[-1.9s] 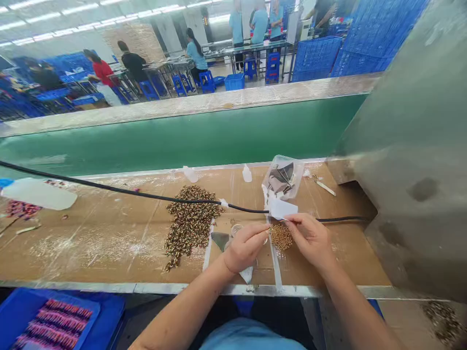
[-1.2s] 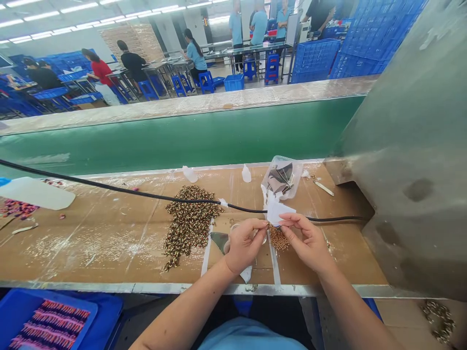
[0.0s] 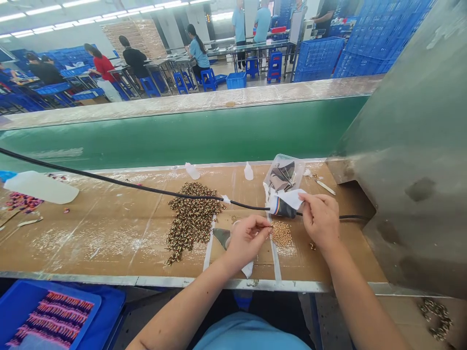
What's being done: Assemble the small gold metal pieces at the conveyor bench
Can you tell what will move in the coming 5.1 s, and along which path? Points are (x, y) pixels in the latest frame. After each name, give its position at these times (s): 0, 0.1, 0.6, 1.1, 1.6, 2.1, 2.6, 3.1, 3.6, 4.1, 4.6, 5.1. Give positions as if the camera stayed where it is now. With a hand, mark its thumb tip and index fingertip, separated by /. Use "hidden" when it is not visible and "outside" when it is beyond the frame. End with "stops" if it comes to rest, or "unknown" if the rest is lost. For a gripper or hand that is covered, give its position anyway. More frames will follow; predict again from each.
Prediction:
thin threading wire: (272, 227) (271, 228) (257, 243) (258, 261) (260, 266) (261, 263) (262, 264) (263, 259) (255, 260) stops
small gold metal piece: hidden hidden hidden (258, 263) (261, 268) (315, 243) hidden hidden hidden hidden hidden hidden
left hand: (269, 229)/(268, 227) (266, 231)/(268, 230) (250, 248)/(252, 248) (252, 268)/(255, 271) (255, 270)/(259, 266) (253, 267)/(258, 266) (254, 268)/(259, 265) (261, 264)/(263, 262) (256, 263)/(258, 262) (257, 263)/(257, 264) stops
right hand: (307, 205)/(297, 195) (310, 204)/(298, 196) (292, 237)/(285, 230) (265, 266)/(259, 267) (269, 269)/(266, 273) (318, 242)/(319, 245) (290, 244)/(289, 245) (269, 260)/(268, 262) (262, 263)/(257, 261) (261, 265)/(256, 262) (262, 264)/(258, 265) (262, 264)/(259, 265)

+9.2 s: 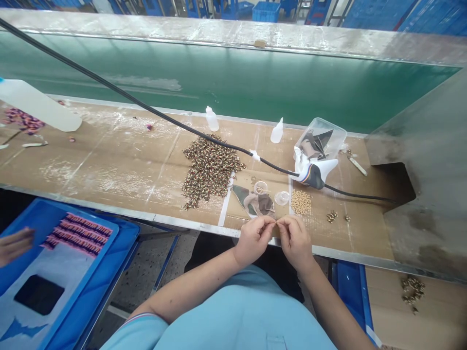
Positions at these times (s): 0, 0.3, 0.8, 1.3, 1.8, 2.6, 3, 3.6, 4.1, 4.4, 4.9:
right hand: (281, 224)/(277, 226) (281, 224)/(277, 226) (282, 222)/(278, 226) (285, 219)/(283, 219) (294, 219)/(293, 218) (283, 218)/(282, 222) (277, 220)/(273, 221) stops

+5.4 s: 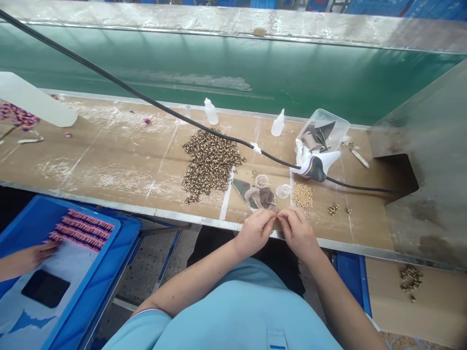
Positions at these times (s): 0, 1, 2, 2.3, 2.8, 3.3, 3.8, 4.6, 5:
left hand: (272, 217)/(278, 221) (272, 218)/(278, 220) (272, 218)/(277, 218) (208, 207)/(214, 205) (186, 205)/(189, 204) (230, 209)/(228, 206) (256, 207)/(254, 204) stops
right hand: (282, 217)/(277, 218) (280, 218)/(277, 218) (285, 216)/(282, 217) (287, 214)/(288, 213) (289, 212)/(290, 211) (291, 208)/(290, 209) (295, 190)/(295, 193) (290, 186)/(293, 190) (288, 186)/(292, 192)

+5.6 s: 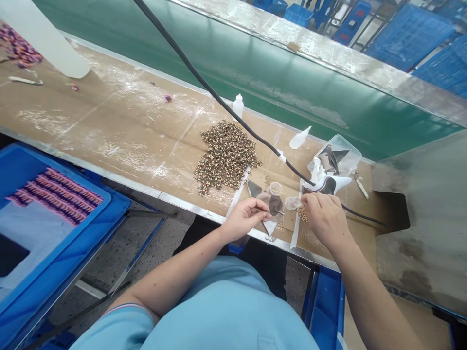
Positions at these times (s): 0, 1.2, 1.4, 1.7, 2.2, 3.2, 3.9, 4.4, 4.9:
thin threading wire: hidden (277, 222) (277, 222) (275, 222) (276, 221) (274, 228) (273, 228) (278, 230) (257, 211)
left hand: (271, 215)/(266, 212) (280, 223)/(270, 218) (279, 223)/(270, 219) (280, 224)/(270, 219) (279, 223)/(269, 219) (269, 233)/(271, 232) (270, 232)/(273, 232) (275, 234)/(276, 230) (256, 214)/(251, 211)
right hand: (303, 200)/(302, 206) (282, 222)/(279, 226) (281, 223)/(278, 227) (280, 223)/(277, 227) (282, 224)/(278, 225) (280, 233)/(276, 231) (280, 232)/(276, 232) (284, 234)/(282, 235) (309, 214)/(306, 212)

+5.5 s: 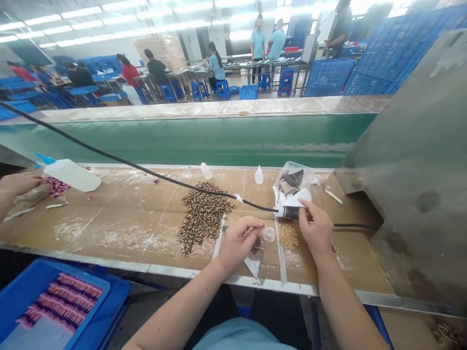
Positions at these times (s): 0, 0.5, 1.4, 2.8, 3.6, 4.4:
white cloth piece: (298, 198) (289, 210) (291, 206) (295, 205) (282, 210) (282, 211)
thin threading wire: (263, 226) (280, 217) (283, 218) (284, 223) stops
left hand: (258, 227)/(262, 228) (276, 219)/(280, 219) (276, 222)/(283, 224) (277, 226)/(284, 228) (287, 226)/(274, 223) (284, 228)/(273, 225)
right hand: (303, 207)/(297, 202) (294, 223)/(290, 225) (294, 220)/(292, 217) (292, 216)/(296, 211) (286, 223)/(283, 224) (288, 224)/(285, 228)

